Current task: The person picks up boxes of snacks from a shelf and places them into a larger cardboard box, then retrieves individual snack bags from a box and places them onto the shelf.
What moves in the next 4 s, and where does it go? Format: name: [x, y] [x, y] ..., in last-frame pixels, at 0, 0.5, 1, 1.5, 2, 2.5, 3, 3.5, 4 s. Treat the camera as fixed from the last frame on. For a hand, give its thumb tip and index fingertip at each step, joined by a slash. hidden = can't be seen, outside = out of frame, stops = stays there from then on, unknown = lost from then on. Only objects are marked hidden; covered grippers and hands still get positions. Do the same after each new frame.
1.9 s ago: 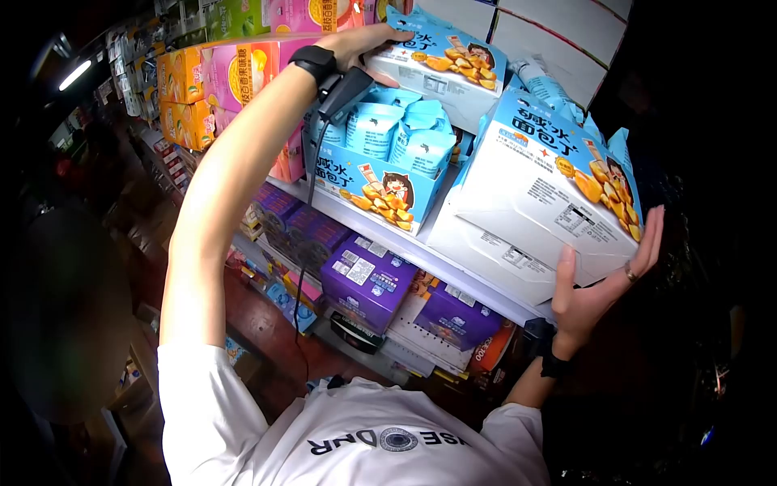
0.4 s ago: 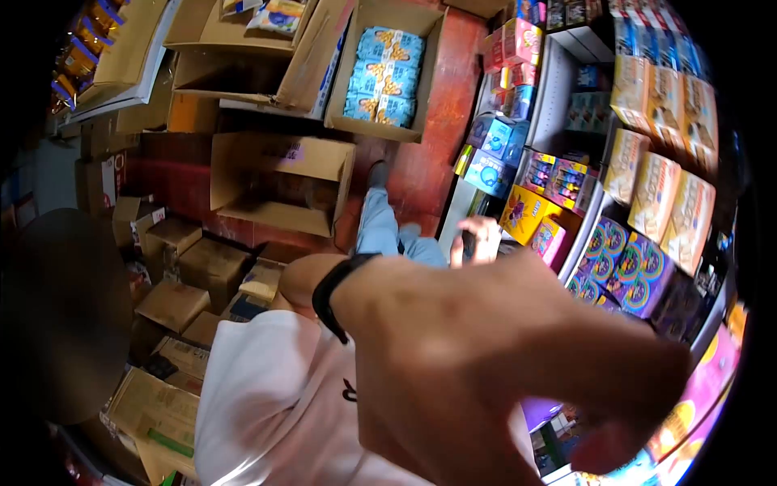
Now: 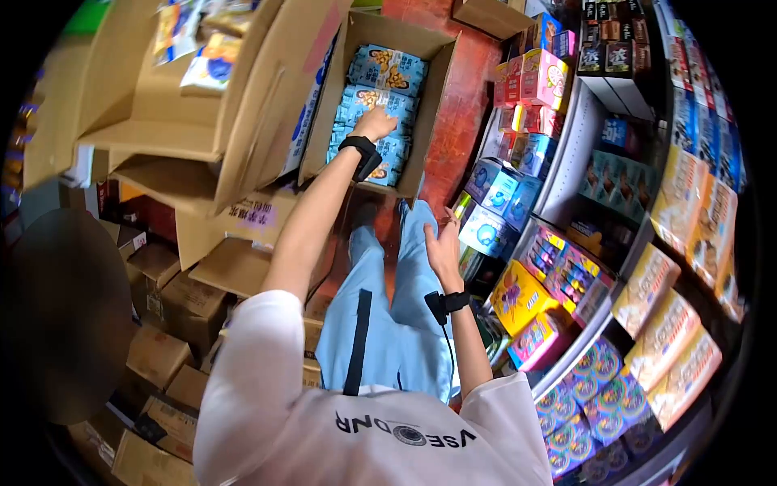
blue display box of bread snacks: [367, 158] [372, 149] [370, 149] [378, 117] [417, 82] [628, 444] outside hidden hidden
left hand: [396, 120]/[383, 115] [397, 159]/[372, 131] [375, 147]/[353, 129] [353, 124]/[357, 115] [375, 93]/[389, 88] [582, 475]/[624, 408] unknown
right hand: [428, 226]/[449, 211] [408, 200]/[424, 183] [412, 198]/[428, 177] [418, 200]/[435, 179] [472, 202]/[525, 177] [560, 440]/[635, 444] outside unknown

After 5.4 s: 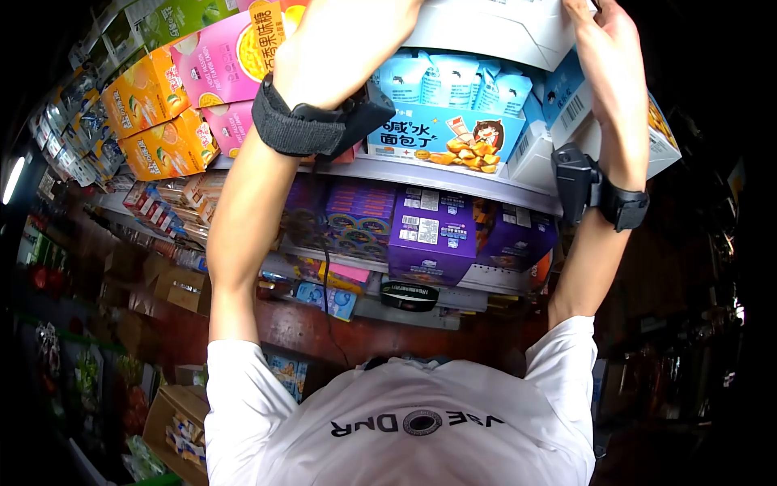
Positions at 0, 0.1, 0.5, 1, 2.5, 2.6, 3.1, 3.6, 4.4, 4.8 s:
blue display box of bread snacks: [486, 24] [483, 28] [489, 23] outside [477, 30] [477, 30] [477, 30] [477, 30] hidden hidden
blue display box of bread snacks: [643, 131] [643, 131] [643, 131] [643, 131] [633, 129] [630, 129] [626, 125] [535, 243] hidden hidden
left hand: outside outside [466, 9]/outside [485, 35]/outside [613, 165]/[623, 93] [606, 156]/[620, 85] [597, 146]/[605, 74] [500, 455]/[529, 446] [279, 363]/[278, 362] [286, 378]/[290, 381]
right hand: outside [568, 4]/outside [534, 4]/[555, 0] [521, 30]/outside [648, 155]/[650, 138] [639, 155]/[639, 147] [642, 171]/[645, 146] [560, 316]/[588, 300] [313, 361]/[305, 355] [298, 364]/[292, 352]

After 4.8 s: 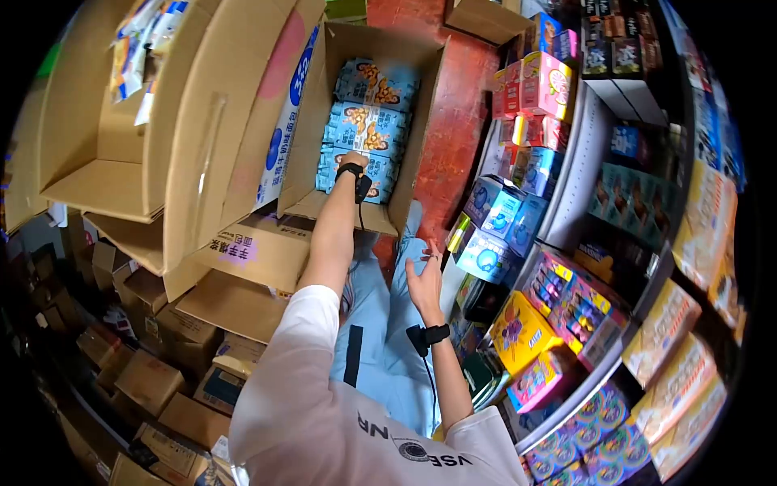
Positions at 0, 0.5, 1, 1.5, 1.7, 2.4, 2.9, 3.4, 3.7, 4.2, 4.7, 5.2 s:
left hand: [365, 162]/[359, 163] [346, 165]/[328, 166] [349, 169]/[334, 165] [350, 169]/[336, 169] [338, 171]/[318, 181] [340, 180]/[347, 183] [344, 190]/[350, 200] [352, 190]/[354, 195] [344, 159]/[347, 160] unknown
right hand: [409, 260]/[431, 241] [399, 231]/[407, 214] [400, 234]/[400, 230] [399, 232]/[402, 222] [403, 205]/[411, 178] [339, 160]/[343, 162] [368, 122]/[370, 124] [523, 7]/[516, 3] outside [494, 165]/[481, 164] [543, 124]/[530, 123] [423, 174]/[408, 168]

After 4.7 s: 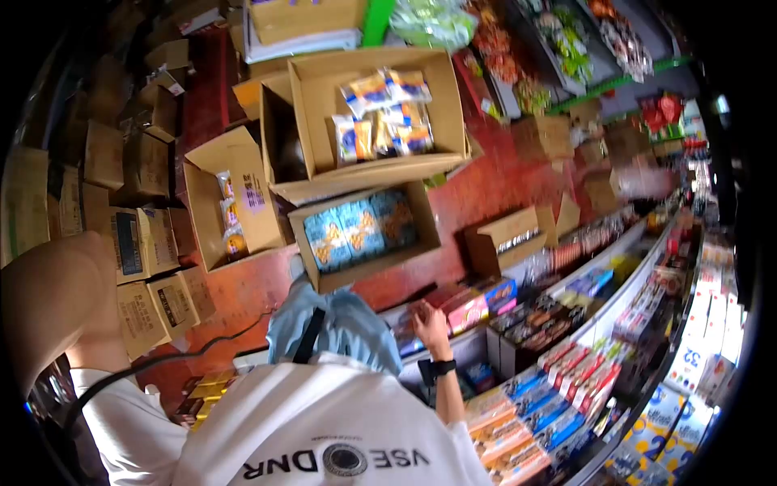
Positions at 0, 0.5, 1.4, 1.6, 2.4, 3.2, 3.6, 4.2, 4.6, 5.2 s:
left hand: [179, 292]/[192, 263] [117, 161]/[129, 151] [542, 474]/[551, 458] outside outside [335, 221]/[328, 226] [328, 222]/[320, 227] [329, 217]/[319, 219] [332, 217]/[320, 216] [319, 218]/[310, 223]
right hand: [429, 305]/[426, 301] [384, 279]/[381, 273] unknown

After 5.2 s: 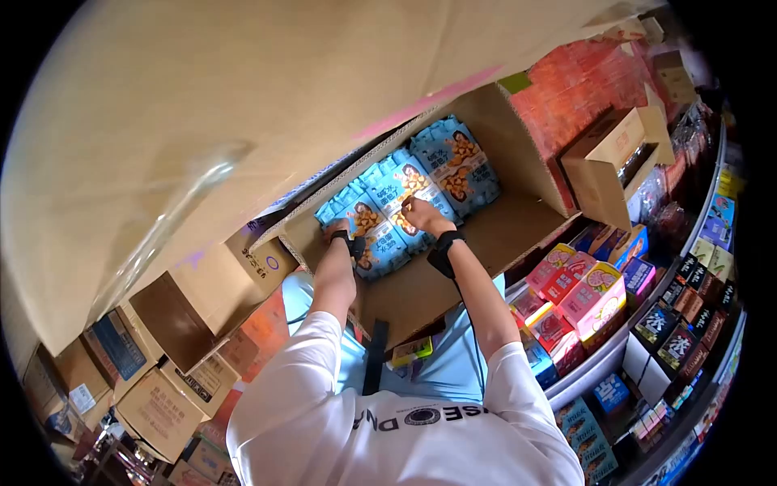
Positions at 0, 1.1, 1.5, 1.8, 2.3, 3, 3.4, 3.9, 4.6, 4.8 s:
left hand: [342, 205]/[331, 216] [363, 215]/[351, 204] [340, 216]/[330, 227] [346, 225]/[343, 232] [341, 228]/[344, 230] [342, 233]/[343, 235] stops
right hand: [402, 207]/[405, 204] [382, 218]/[381, 204] [374, 215]/[379, 206] [377, 223]/[383, 214] [359, 211]/[375, 206] [347, 215]/[371, 206] [353, 213]/[373, 203] [358, 212]/[375, 202] stops

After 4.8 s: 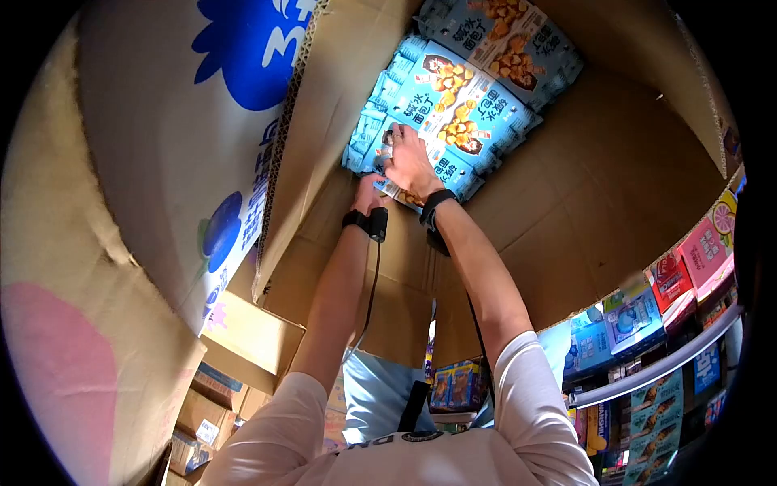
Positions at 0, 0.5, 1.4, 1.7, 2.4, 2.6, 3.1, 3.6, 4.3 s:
left hand: [380, 176]/[382, 170] [382, 175]/[384, 171] [378, 164]/[377, 166] [393, 148]/[373, 140] [365, 140]/[354, 130] [369, 129]/[362, 126] [375, 130]/[372, 129] [381, 128]/[368, 128] [383, 138]/[375, 125]
right hand: [387, 160]/[397, 126] [385, 144]/[398, 122] [395, 156]/[406, 124] [397, 145]/[395, 123] [381, 152]/[376, 143] [381, 150]/[376, 138] [380, 146]/[379, 146] [385, 157]/[385, 154] [391, 171]/[391, 172]

